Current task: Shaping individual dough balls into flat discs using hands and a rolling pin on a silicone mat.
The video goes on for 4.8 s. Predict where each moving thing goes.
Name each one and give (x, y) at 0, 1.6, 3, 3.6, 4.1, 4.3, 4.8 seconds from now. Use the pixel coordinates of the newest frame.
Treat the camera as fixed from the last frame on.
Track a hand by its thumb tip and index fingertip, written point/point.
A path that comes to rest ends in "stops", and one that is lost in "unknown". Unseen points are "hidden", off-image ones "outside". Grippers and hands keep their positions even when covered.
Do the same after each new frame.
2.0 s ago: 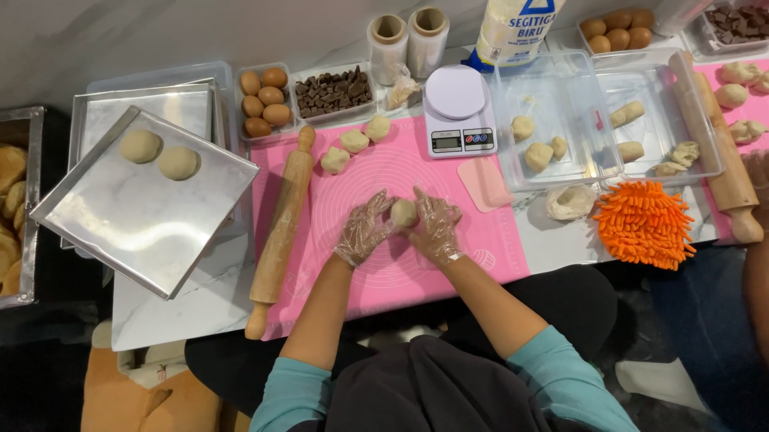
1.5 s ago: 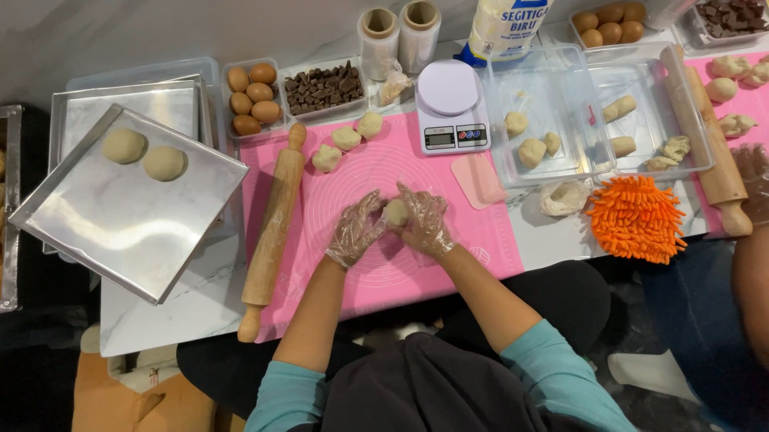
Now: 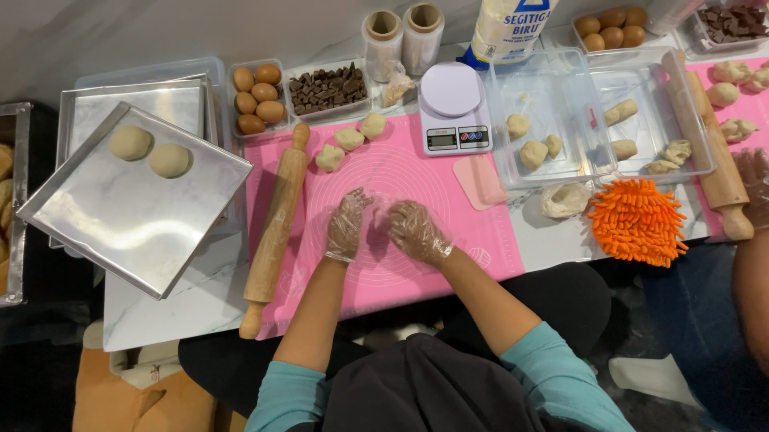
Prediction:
square metal baking tray: (136, 199) (141, 199) (384, 182) (373, 178) (360, 175) (304, 170) (115, 208)
round dough ball: (400, 222) (419, 216) (445, 204) (434, 193) (419, 192) (374, 185) (189, 173)
round dough ball: (130, 143) (130, 143) (397, 127) (381, 120) (361, 117) (303, 103) (84, 162)
round dough ball: (169, 160) (169, 160) (421, 163) (411, 156) (392, 153) (341, 142) (137, 165)
left hand: (362, 207)/(368, 190) (121, 253)/(117, 257) (346, 215)/(334, 204) (341, 217)/(325, 206) (327, 214)/(308, 204) (276, 222)/(257, 212) (133, 272)/(97, 266)
right hand: (386, 236)/(386, 227) (403, 232)/(401, 207) (437, 224)/(436, 193) (418, 208)/(431, 171) (466, 158)/(478, 145) (466, 174)/(465, 166) (411, 202)/(418, 171)

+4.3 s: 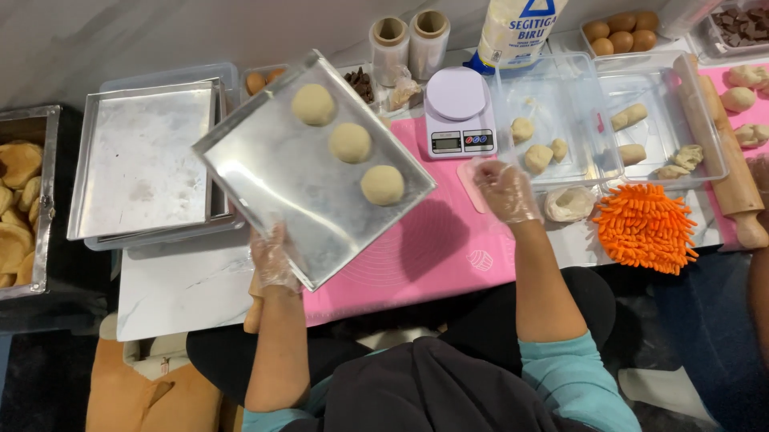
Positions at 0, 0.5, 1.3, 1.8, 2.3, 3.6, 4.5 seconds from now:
square metal baking tray: (314, 169) (134, 202) (154, 197) stops
round dough ball: (382, 185) (204, 171) (213, 167) stops
round dough ball: (314, 104) (107, 159) (129, 154) stops
round dough ball: (350, 143) (155, 163) (171, 157) stops
left hand: (285, 219)/(267, 210) (149, 265)/(116, 258) (152, 258)/(133, 247) (163, 249)/(120, 268) (385, 215)/(376, 184) (368, 210)/(354, 188) (420, 189)/(408, 156)
right hand: (474, 175)/(473, 168) (418, 203)/(426, 172) (415, 204)/(426, 171) (572, 176)/(571, 197) (561, 203)/(581, 198) (399, 255)/(399, 218) (418, 220)/(429, 188)

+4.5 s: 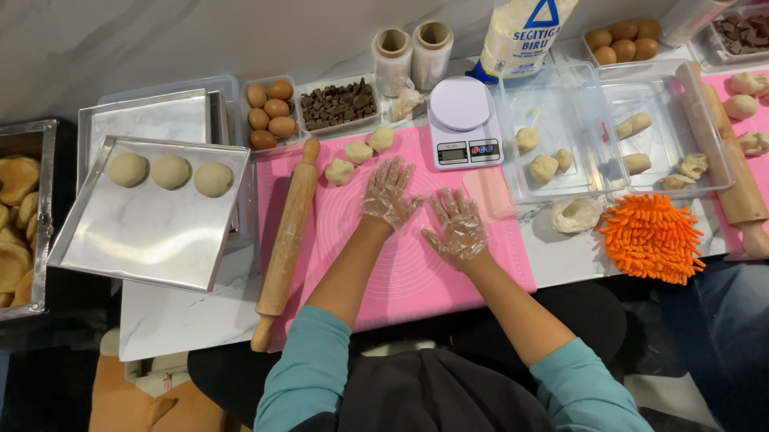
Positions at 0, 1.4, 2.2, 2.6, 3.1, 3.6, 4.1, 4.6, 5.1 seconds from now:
left hand: (423, 200)/(410, 166) (364, 226)/(343, 195) (366, 223)/(350, 195) (448, 261)/(449, 252) (449, 267)/(454, 268) (451, 241)/(446, 236) (444, 258)/(447, 259) (436, 273)/(442, 270) (362, 174)/(341, 147)
right hand: (421, 232)/(432, 199) (380, 276)/(376, 238) (407, 235)/(416, 201) (459, 206)/(448, 185) (467, 201)/(455, 179) (499, 200)/(464, 168) (491, 198)/(460, 168) (447, 196)/(447, 188) (419, 219)/(422, 220)

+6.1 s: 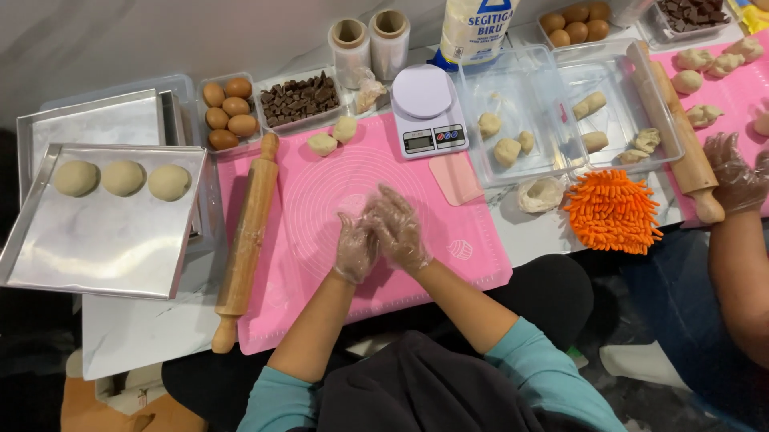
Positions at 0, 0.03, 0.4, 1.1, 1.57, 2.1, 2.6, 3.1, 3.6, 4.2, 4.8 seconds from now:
small dough lump: (374, 228) (378, 224) (425, 197) (414, 206) (400, 198) (378, 208) (377, 213) (380, 210) (371, 215) (406, 220) (395, 225)
left hand: (337, 215)/(374, 200) (335, 214)/(369, 197) (321, 212)/(320, 172) (280, 203)/(319, 178) (387, 225)/(392, 198) (376, 214)/(372, 209) (368, 216)/(355, 204) (382, 217)/(379, 196) (357, 218)/(370, 185) (349, 217)/(385, 194) (399, 239)/(394, 222)
right hand: (368, 217)/(366, 202) (370, 214)/(371, 203) (403, 191)/(409, 189) (406, 189)/(400, 205) (414, 180)/(400, 184) (384, 199)/(388, 190) (371, 226)/(375, 201) (371, 220)/(382, 208) (362, 221)/(360, 204) (418, 194)/(398, 205) (400, 193)/(397, 206)

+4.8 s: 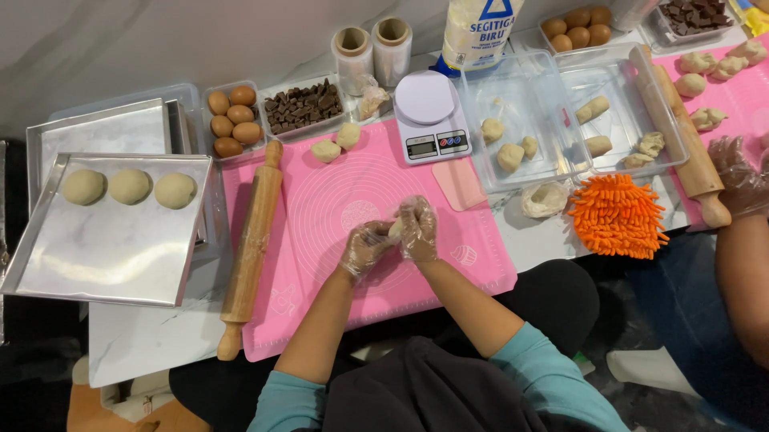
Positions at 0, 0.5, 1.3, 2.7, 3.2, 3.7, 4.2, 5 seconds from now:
small dough lump: (398, 229) (399, 233) (395, 238) (380, 220) (383, 221) (381, 221) (382, 218) (379, 215)
left hand: (403, 243)/(397, 225) (407, 247)/(401, 230) (396, 232)/(390, 220) (388, 229)/(380, 216) (390, 232)/(377, 206) (388, 231)/(380, 211) (385, 224)/(375, 210) (385, 225)/(372, 201)
right hand: (403, 197)/(400, 210) (402, 207)/(403, 211) (397, 215)/(391, 224) (391, 209)/(388, 198) (389, 228)/(388, 214) (382, 226)/(386, 209) stops

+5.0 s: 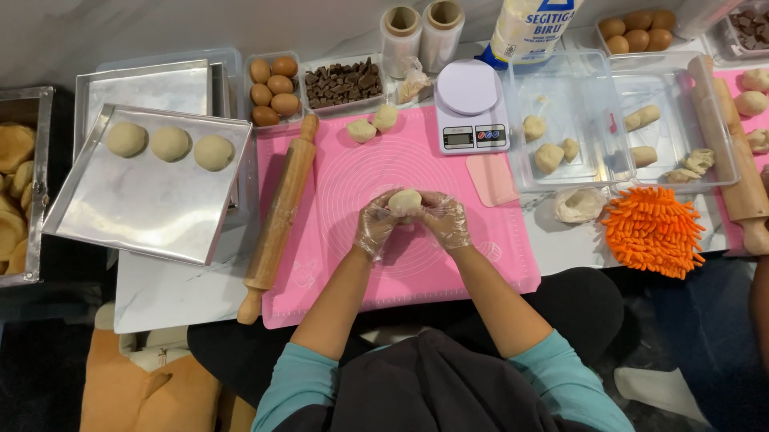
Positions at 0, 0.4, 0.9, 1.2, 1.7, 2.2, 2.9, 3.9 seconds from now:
small dough lump: (405, 203) (406, 207) (411, 209) (412, 210) (412, 207) (400, 204) (407, 215) (404, 219)
left hand: (410, 213)/(399, 188) (409, 216)/(399, 188) (413, 214)/(406, 197) (406, 211)/(399, 197) (409, 209)/(403, 194) (401, 205)/(389, 189) (391, 222)/(391, 201) (381, 226)/(383, 203)
right hand: (407, 212)/(413, 196) (408, 215)/(411, 196) (414, 216)/(416, 198) (410, 212)/(413, 198) (404, 214)/(413, 198) (409, 215)/(423, 184) (408, 242)/(415, 201) (392, 246)/(416, 198)

